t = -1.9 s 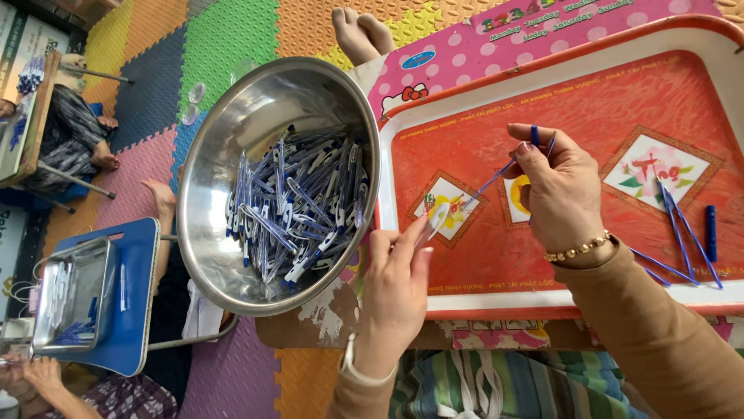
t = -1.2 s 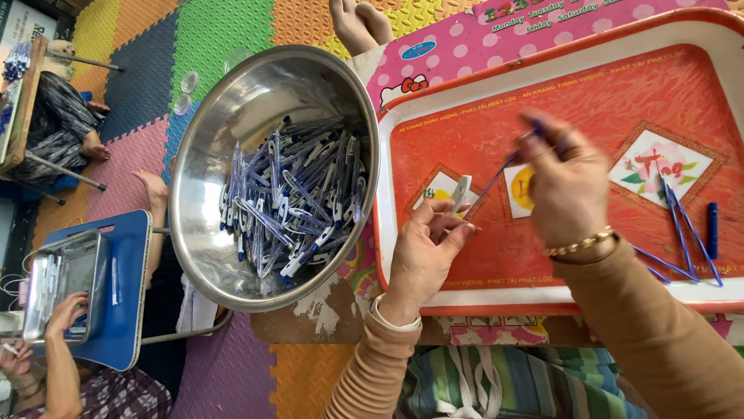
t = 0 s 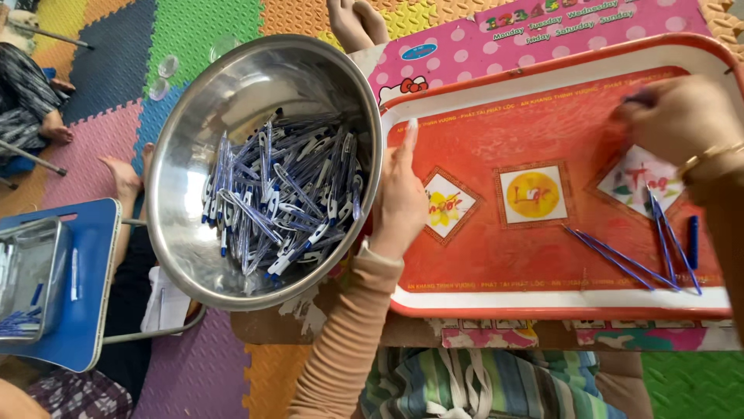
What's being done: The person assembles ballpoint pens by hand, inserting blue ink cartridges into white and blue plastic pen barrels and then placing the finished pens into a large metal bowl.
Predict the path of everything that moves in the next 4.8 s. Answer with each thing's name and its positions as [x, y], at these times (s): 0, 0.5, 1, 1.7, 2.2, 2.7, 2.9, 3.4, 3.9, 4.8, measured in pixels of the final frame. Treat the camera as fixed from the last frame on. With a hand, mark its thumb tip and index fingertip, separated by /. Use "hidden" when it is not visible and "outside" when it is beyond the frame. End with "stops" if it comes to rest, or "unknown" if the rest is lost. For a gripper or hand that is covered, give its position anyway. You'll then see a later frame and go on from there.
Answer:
blue pen plunger: [638, 100] [565, 109] [480, 122] [480, 122] [469, 111] stops
blue ink refill: [535, 204] [565, 154] [495, 165] [487, 159] [483, 164] [483, 164] [483, 164] [483, 164] [483, 164] hidden
bunch of blue ink refills: [663, 247] [663, 247] [663, 247] [618, 212] [566, 175] [494, 162] [497, 155] stops
small metal spring: [584, 277] [584, 277] [584, 277] [584, 277] [547, 257] [510, 237] [492, 227] hidden hidden hidden
left hand: [408, 178]/[410, 121] [409, 161]/[413, 129] [430, 155]/[439, 123] [495, 190]/[499, 154] [588, 271]/[576, 285] [510, 250]/[511, 248] [491, 228]/[482, 227] [471, 275]/[469, 270] [274, 187]/[280, 179] [424, 202]/[420, 184]
right hand: [613, 110]/[621, 115] [554, 117]/[558, 121] [673, 158]/[685, 146] [630, 236]/[631, 222] [574, 199]/[587, 190] [499, 157]/[504, 145] [506, 227]/[496, 223] [687, 126]/[697, 132] [580, 122]/[579, 112] [477, 154]/[467, 148]

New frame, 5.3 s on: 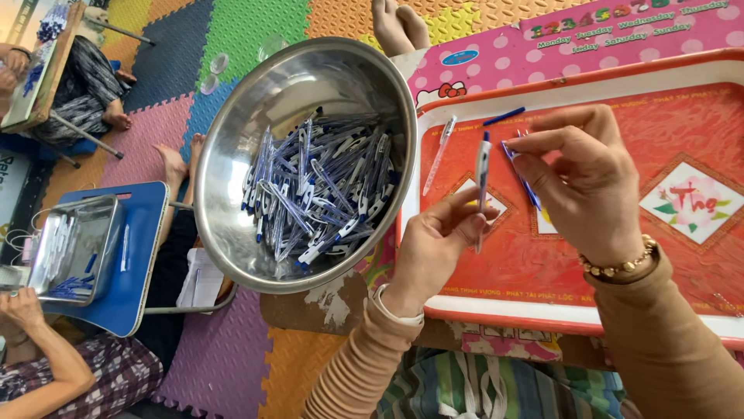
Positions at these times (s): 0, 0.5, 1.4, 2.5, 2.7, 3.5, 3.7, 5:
clear pen barrel with white clip: [481, 192] [473, 191] [472, 191] [513, 163] [513, 159] [462, 186] [480, 185] [456, 139]
blue pen plunger: [486, 137] [472, 138] [472, 140] [564, 142] [569, 141] [607, 123] [575, 133] [469, 158]
blue ink refill: hidden hidden hidden hidden hidden [530, 174] [527, 180] [491, 146]
left hand: [481, 218]/[483, 190] [479, 215]/[477, 185] [476, 216]/[472, 189] [497, 176]/[505, 160] [499, 167]/[507, 156] [467, 228]/[480, 205] [498, 211]/[493, 205] [474, 187]/[460, 155]
right hand: [514, 155]/[510, 150] [493, 184]/[482, 180] [494, 179]/[486, 178] [565, 123]/[544, 136] [559, 128]/[539, 134] [591, 124]/[568, 114] [564, 139]/[540, 131] [705, 114]/[711, 123]

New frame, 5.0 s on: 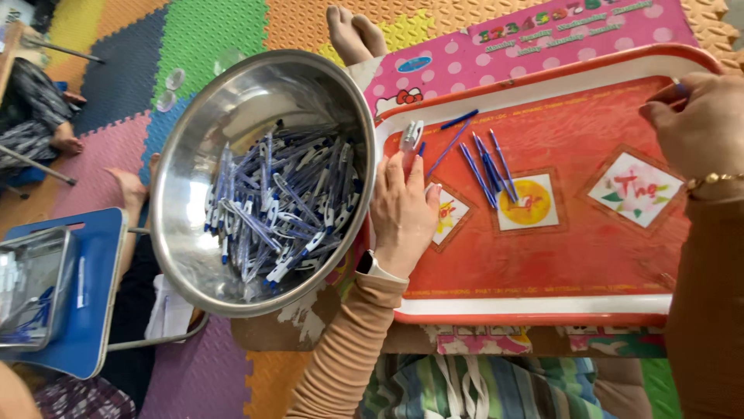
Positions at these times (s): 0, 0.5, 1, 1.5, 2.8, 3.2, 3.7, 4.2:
clear pen barrel with white clip: hidden hidden [333, 200] [444, 179] [451, 184] [455, 182] [466, 199] [478, 198]
blue pen plunger: hidden hidden hidden [450, 136] [458, 148] [459, 142] [478, 151] [501, 160]
left hand: [436, 187]/[420, 158] [356, 237]/[361, 204] [328, 194]/[336, 185] [440, 197]/[449, 165] [445, 202]/[450, 174] [450, 200]/[452, 170] [457, 206]/[473, 194] [461, 207]/[482, 198]
right hand: [640, 102]/[645, 110] [597, 120]/[583, 104] [520, 152]/[500, 143] [481, 174]/[468, 168] [467, 188]/[459, 186] [471, 184]/[463, 182] [481, 162]/[465, 166] [511, 141]/[486, 159]

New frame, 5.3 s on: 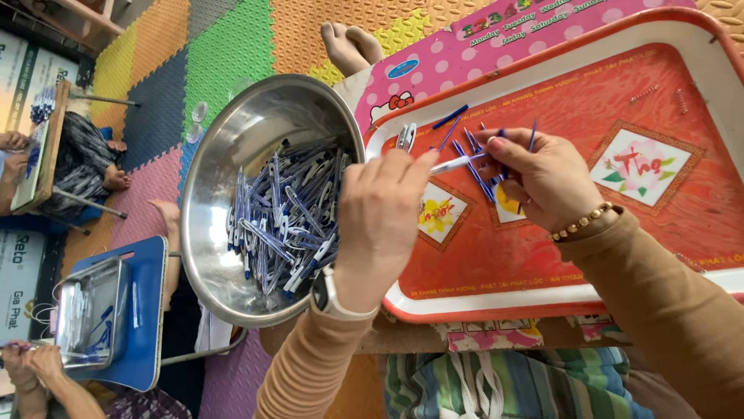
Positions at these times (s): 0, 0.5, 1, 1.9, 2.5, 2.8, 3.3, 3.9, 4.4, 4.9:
clear pen barrel with white clip: [442, 168] [444, 180] [427, 187] [410, 142] [402, 159] stops
clear pen barrel with white clip: hidden hidden hidden hidden hidden hidden [338, 210] [443, 181] [434, 174] [453, 192]
blue pen plunger: [501, 140] [504, 130] [516, 138] [435, 238] stops
blue pen plunger: hidden hidden hidden hidden hidden hidden [287, 216] [402, 164] [401, 133] [439, 143]
blue ink refill: [477, 156] [487, 160] [511, 192] hidden hidden hidden hidden hidden hidden hidden
left hand: [427, 174]/[435, 155] [445, 187]/[437, 184] [433, 200]/[430, 211] [396, 173]/[393, 134] [401, 226]/[410, 193] [321, 237]/[316, 229] [325, 216]/[319, 201] [418, 172]/[412, 152] [439, 181]/[431, 152] [457, 201]/[449, 170]
right hand: [494, 140]/[479, 135] [498, 135]/[484, 128] [511, 147]/[514, 133] [663, 77]/[663, 68] unknown

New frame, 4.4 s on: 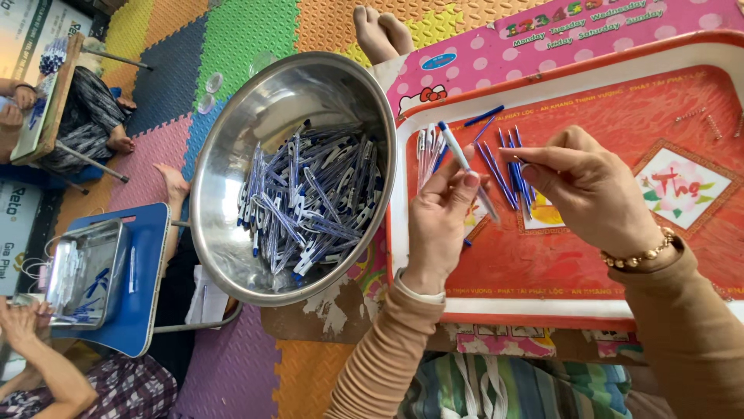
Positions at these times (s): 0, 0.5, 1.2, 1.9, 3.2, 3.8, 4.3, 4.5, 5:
clear pen barrel with white clip: [470, 172] [489, 192] [492, 200] [479, 195] [494, 172] [502, 180] [473, 177] [481, 174] [507, 207]
blue pen plunger: [442, 126] [479, 141] [495, 151] [483, 150] [555, 147] [565, 144] [545, 158] [536, 169] [514, 196]
blue ink refill: hidden hidden hidden hidden [525, 166] [538, 168] [512, 204] [502, 218] [489, 202]
left hand: [475, 180]/[469, 150] [490, 202]/[483, 170] [493, 210]/[494, 178] [479, 207]/[486, 181] [477, 172]/[479, 161] [483, 189]/[474, 191] [472, 193]/[473, 203] [483, 192]/[490, 197] [489, 220]/[485, 213]
right hand: [526, 171]/[505, 154] [511, 182]/[501, 180] [511, 190]/[503, 189] [514, 176]/[500, 172] [547, 154]/[532, 151] [560, 155]/[537, 153] [520, 169]/[518, 140] [496, 191]/[492, 179] [658, 104]/[652, 100]

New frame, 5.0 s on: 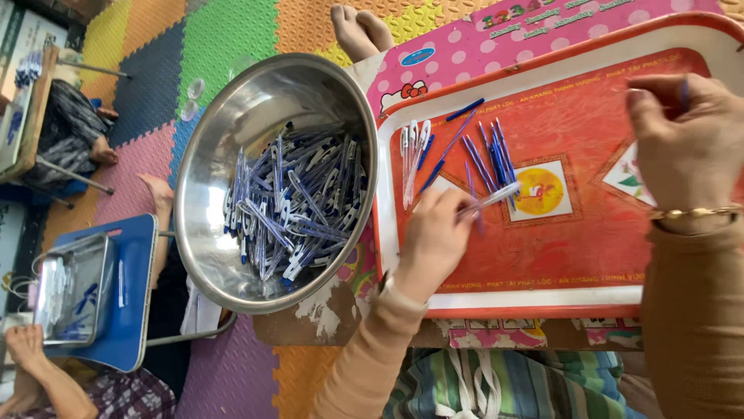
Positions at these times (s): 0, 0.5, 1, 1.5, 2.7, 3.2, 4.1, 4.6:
clear pen barrel with white clip: [488, 200] [417, 143] [417, 160] stops
clear pen barrel with white clip: hidden hidden hidden hidden [468, 195] [467, 202] [477, 196] [470, 178]
blue pen plunger: [498, 188] [479, 215] stops
blue pen plunger: hidden hidden hidden hidden [466, 140] [472, 151] [514, 143] [536, 140]
left hand: [474, 213]/[470, 207] [407, 180]/[401, 135] [424, 209]/[430, 166] [313, 190]/[303, 177] [467, 207]/[464, 168] [465, 213]/[466, 176] [466, 209]/[482, 192] [460, 194]/[467, 171]
right hand: [632, 89]/[626, 86] [666, 105]/[658, 106] [638, 106]/[640, 101] [588, 121]/[578, 112] [489, 185]/[479, 180] [487, 192]/[479, 191] [502, 159]/[496, 169] [535, 143]/[526, 136]

